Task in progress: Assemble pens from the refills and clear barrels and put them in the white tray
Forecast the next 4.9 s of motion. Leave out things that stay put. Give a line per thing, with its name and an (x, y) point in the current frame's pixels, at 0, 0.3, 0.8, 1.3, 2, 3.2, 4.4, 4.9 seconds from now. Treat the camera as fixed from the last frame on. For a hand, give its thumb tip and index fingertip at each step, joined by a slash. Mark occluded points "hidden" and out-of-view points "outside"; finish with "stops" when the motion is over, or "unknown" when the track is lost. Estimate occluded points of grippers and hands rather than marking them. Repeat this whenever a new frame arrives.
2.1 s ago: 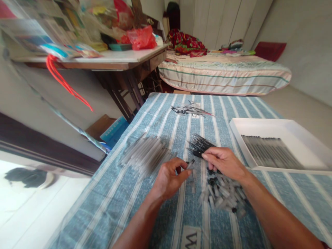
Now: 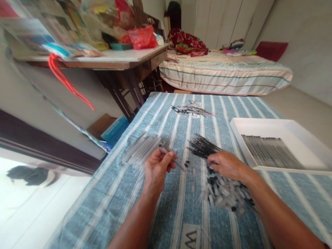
right hand: (212, 166)/(211, 169) (212, 167)/(211, 170) (212, 167)/(211, 169) (213, 168)/(212, 169) (212, 169)/(212, 171) (197, 175)/(196, 176) (191, 175)/(192, 176) (191, 171)/(193, 176)

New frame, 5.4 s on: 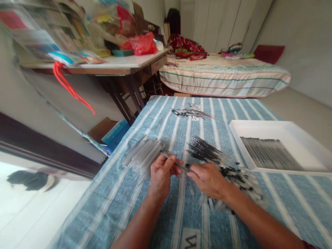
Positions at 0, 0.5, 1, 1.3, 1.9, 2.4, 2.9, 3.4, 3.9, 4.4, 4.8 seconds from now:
clear pen barrel: (179, 165) (227, 149) (278, 151) (276, 152) (281, 152) hidden hidden hidden hidden hidden hidden
clear pen barrel: hidden hidden hidden hidden hidden hidden (166, 157) (173, 164) (176, 163) (178, 164) (178, 165)
left hand: (177, 157)/(174, 158) (185, 158)/(183, 158) (188, 162)/(186, 163) (188, 162)/(186, 163) (170, 157)/(170, 157) (172, 165)/(172, 164) (173, 167)/(174, 169) (178, 166)/(178, 164) (180, 164)/(182, 161) (181, 166)/(184, 159) (181, 167)/(186, 162)
right hand: (189, 172)/(193, 178) (222, 147)/(223, 154) (273, 151)/(273, 156) (270, 152)/(273, 158) (267, 150)/(269, 154) (204, 170)/(208, 177) (206, 165)/(208, 168) (208, 164)/(208, 165) (209, 161)/(209, 164) stops

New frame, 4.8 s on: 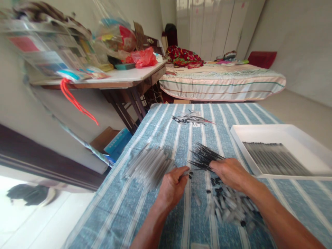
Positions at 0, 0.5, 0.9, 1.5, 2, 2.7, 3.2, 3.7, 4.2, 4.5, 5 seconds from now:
clear pen barrel: (183, 174) (188, 179) (181, 171) (190, 177) (190, 177) (192, 178) (193, 181) (193, 182) (193, 181) (194, 180) (191, 179)
black pen refill: (201, 167) (197, 174) hidden hidden hidden hidden hidden hidden hidden hidden hidden
small black end plug: (209, 192) (209, 192) (206, 191) (201, 169) (199, 170) (199, 173) hidden hidden hidden hidden hidden
left hand: (186, 176)/(191, 170) (194, 182)/(199, 178) (187, 173)/(187, 165) (196, 181)/(198, 171) (196, 181)/(198, 171) (198, 183)/(201, 182) (197, 186)/(200, 186) (197, 186)/(200, 187) (196, 186)/(199, 186) stops
right hand: (216, 168)/(216, 173) (205, 176)/(203, 178) (210, 191)/(212, 197) (203, 170)/(203, 168) (200, 171)/(199, 171) (200, 176)/(198, 175) (200, 177)/(204, 185) (198, 178)/(205, 186) (199, 177)/(205, 186) stops

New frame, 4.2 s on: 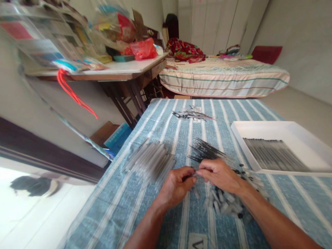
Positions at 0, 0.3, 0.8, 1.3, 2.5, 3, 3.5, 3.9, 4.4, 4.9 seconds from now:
clear pen barrel: (192, 175) (193, 174) (190, 173) (179, 166) (177, 167) (180, 169) (178, 165) (178, 165) (182, 166) (249, 135)
clear pen cap: (197, 193) (197, 193) (197, 193) (197, 192) (196, 180) (195, 182) (194, 175) (194, 174) hidden hidden
left hand: (195, 180)/(198, 180) (196, 178)/(198, 179) (195, 178)/(197, 182) (186, 168)/(182, 170) (175, 158)/(173, 159) (178, 159)/(175, 160) (171, 157)/(169, 163) (173, 158)/(170, 163) (181, 160)/(179, 164) (173, 161)/(171, 161)
right hand: (198, 171)/(204, 180) (198, 171)/(203, 178) (196, 170)/(204, 179) (195, 188)/(200, 189) (200, 184)/(201, 188) (198, 186)/(200, 191) (193, 178)/(195, 183) (195, 177)/(196, 183) (189, 175)/(192, 178) (256, 143)/(254, 145)

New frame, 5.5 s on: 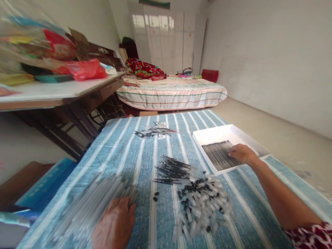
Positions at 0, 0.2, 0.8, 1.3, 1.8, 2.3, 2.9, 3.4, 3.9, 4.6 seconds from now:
clear pen barrel: hidden hidden hidden (143, 200) (145, 201) (147, 205) (151, 212) (135, 203) (149, 201) (151, 205)
black pen refill: hidden hidden hidden hidden (167, 185) (167, 189) (167, 198) hidden hidden hidden
left hand: (132, 203)/(131, 211) (131, 204)/(131, 213) (138, 209)/(140, 214) (145, 203)/(147, 201) (147, 202)/(151, 192) (151, 208)/(158, 198) (155, 214)/(164, 209) (140, 205)/(144, 188) (150, 209)/(155, 195) (155, 209)/(160, 199)
right hand: (230, 154)/(231, 156) (231, 154)/(233, 158) (200, 168)/(202, 174) (178, 186)/(179, 189) (180, 182)/(181, 185) (184, 181)/(182, 186) (177, 190)/(176, 195) (164, 197)/(163, 201) (162, 196)/(160, 201) (159, 200)/(158, 203)

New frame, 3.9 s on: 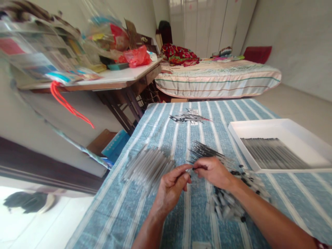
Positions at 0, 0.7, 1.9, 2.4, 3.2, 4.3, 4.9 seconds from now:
clear pen barrel: (186, 171) (189, 173) (190, 178) (191, 178) (190, 178) (184, 169) (180, 172)
left hand: (189, 176)/(192, 168) (192, 178)/(195, 172) (193, 181)/(196, 184) (193, 182)/(196, 184) (194, 182)/(197, 182) (188, 175)/(184, 178) (184, 169)/(182, 173)
right hand: (196, 170)/(194, 173) (197, 172)/(195, 174) (196, 175)/(201, 181) (196, 176)/(201, 180) (196, 175)/(204, 183) (217, 205)/(219, 199) (208, 190)/(206, 189)

